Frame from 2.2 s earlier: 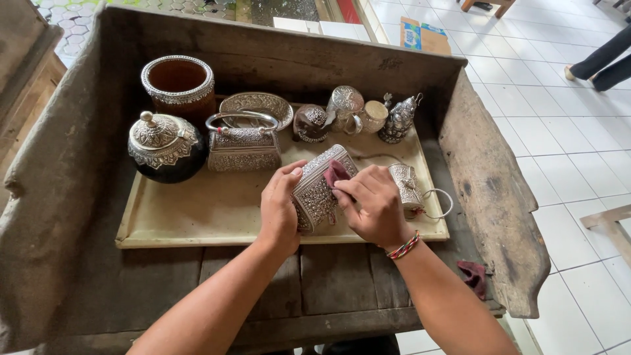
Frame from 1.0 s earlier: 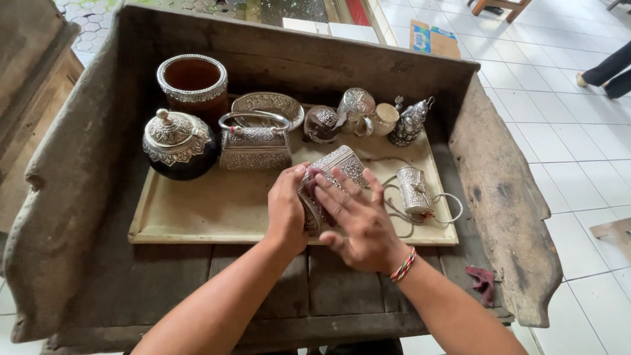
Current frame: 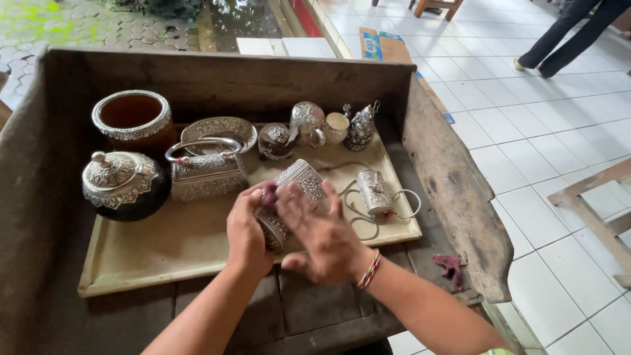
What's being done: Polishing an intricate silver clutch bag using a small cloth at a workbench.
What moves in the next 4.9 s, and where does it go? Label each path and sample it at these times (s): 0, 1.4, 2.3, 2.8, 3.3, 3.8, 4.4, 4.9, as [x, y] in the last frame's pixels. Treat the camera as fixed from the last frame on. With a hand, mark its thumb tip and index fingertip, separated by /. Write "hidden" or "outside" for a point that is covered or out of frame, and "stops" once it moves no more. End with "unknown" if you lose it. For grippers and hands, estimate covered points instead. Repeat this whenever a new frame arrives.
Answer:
engraved silver clutch bag: [289, 200] [284, 203] [278, 204] [279, 193] [275, 204] [279, 197] [282, 199] [270, 205]
small maroon polishing cloth: [270, 196] [278, 181] [275, 176] [252, 208] [283, 180] [265, 194] [253, 201] [282, 177]
left hand: [261, 191]/[272, 181] [261, 193]/[264, 175] [252, 184]/[268, 186] [246, 179]/[260, 198] [244, 180]/[271, 186] [243, 177]/[258, 182] [243, 180]/[270, 186] [242, 180]/[266, 186]
right hand: [284, 267]/[275, 199] [283, 235]/[282, 187] [279, 226]/[281, 181] [266, 258]/[259, 209] [280, 225]/[288, 184] [263, 258]/[265, 207] [255, 266]/[256, 208] [277, 218]/[283, 181]

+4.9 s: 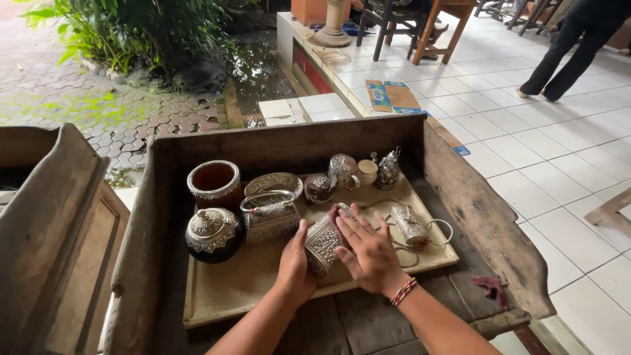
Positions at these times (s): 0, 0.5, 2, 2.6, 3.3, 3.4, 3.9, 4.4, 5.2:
small maroon polishing cloth: [335, 215] [318, 230] [334, 230] [366, 217] [345, 219] [352, 214] [330, 214] [336, 214] [334, 229]
left hand: [303, 220]/[320, 224] [304, 220]/[322, 225] [312, 223]/[322, 216] [312, 224]/[323, 217] [314, 220]/[319, 216] [315, 216]/[322, 211] [314, 220]/[318, 218] [320, 232]/[319, 219] [318, 231]/[319, 219]
right hand: [336, 249]/[335, 219] [329, 275]/[317, 242] [343, 240]/[344, 233] [377, 218]/[368, 215] [351, 216]/[343, 213] [351, 216]/[349, 200] [334, 245]/[329, 222] [345, 241]/[340, 218] [342, 257]/[332, 239]

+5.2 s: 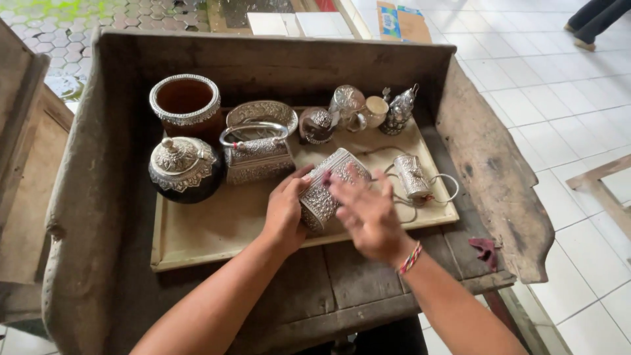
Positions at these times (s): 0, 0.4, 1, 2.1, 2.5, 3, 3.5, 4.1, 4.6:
small maroon polishing cloth: [328, 178] [347, 178] [370, 170] [343, 163] [318, 178] [338, 182] [386, 178] [384, 178] [388, 172]
left hand: [309, 178]/[311, 164] [324, 188]/[313, 166] [327, 187]/[313, 165] [299, 189]/[300, 164] [303, 190]/[303, 164] [315, 195]/[316, 168] [317, 192]/[318, 167] [320, 194]/[321, 168] [322, 194]/[323, 168]
right hand: [335, 211]/[325, 189] [357, 187]/[357, 180] [373, 176]/[375, 172] [348, 199]/[350, 166] [326, 217]/[323, 187] [351, 192]/[349, 189] [386, 174]/[387, 168] [394, 177]/[394, 166] [397, 168]/[395, 168]

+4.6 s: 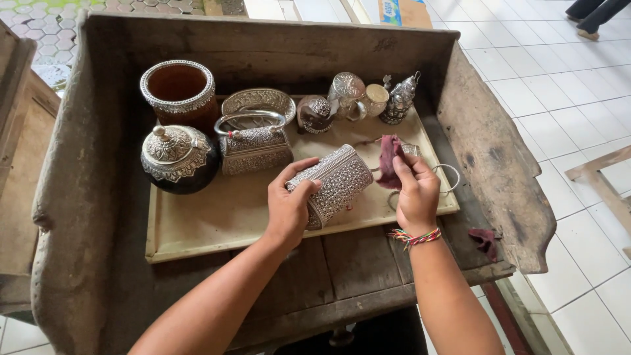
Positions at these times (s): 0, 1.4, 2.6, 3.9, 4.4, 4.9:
engraved silver clutch bag: [332, 185] [321, 189] [331, 186] [342, 196] stops
small maroon polishing cloth: [388, 162] [327, 170] [324, 180] [350, 169] stops
left hand: [321, 184]/[321, 158] [316, 187]/[316, 158] [334, 209]/[321, 174] [340, 220]/[341, 179] [344, 217]/[339, 177] [339, 218]/[339, 179]
right hand: [398, 157]/[395, 158] [334, 209]/[326, 169] [349, 224]/[330, 175] [364, 204]/[359, 166] [359, 209]/[355, 167] [359, 207]/[356, 167]

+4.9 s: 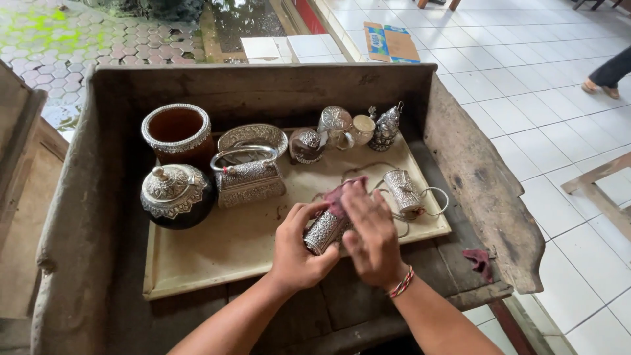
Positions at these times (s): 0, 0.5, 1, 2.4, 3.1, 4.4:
engraved silver clutch bag: [330, 223] [331, 223] [331, 225] [319, 218] [318, 213] [325, 211]
small maroon polishing cloth: [340, 195] [340, 196] [340, 199] [334, 188] [338, 183] [324, 208]
left hand: [330, 244]/[329, 207] [335, 245]/[329, 205] [336, 245]/[329, 210] [321, 232]/[314, 194] [322, 230]/[313, 194] [322, 240]/[323, 199]
right hand: [347, 233]/[343, 195] [349, 236]/[343, 196] [346, 246]/[339, 202] [335, 236]/[334, 192] [339, 225]/[341, 185] [341, 256]/[327, 210]

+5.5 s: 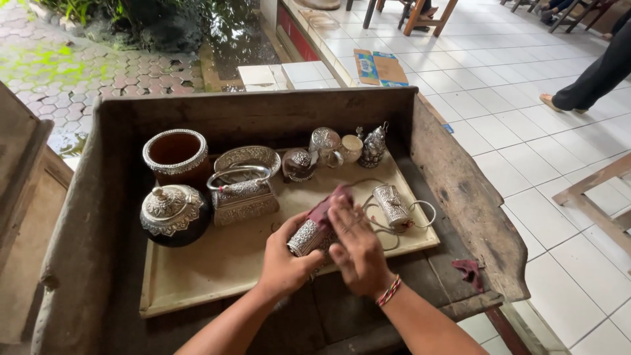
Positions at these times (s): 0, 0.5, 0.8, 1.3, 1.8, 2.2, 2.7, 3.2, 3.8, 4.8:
small maroon polishing cloth: [326, 206] [325, 211] [311, 223] [313, 220] [337, 196] [330, 199] [314, 215] [322, 202] [305, 222] [310, 223]
right hand: [334, 246]/[330, 208] [334, 251]/[328, 211] [322, 277]/[313, 230] [325, 266]/[317, 223] [342, 227]/[339, 198] [334, 238]/[334, 201] [325, 277]/[315, 225] [329, 239]/[324, 203] [314, 282]/[308, 228] [319, 281]/[308, 229]

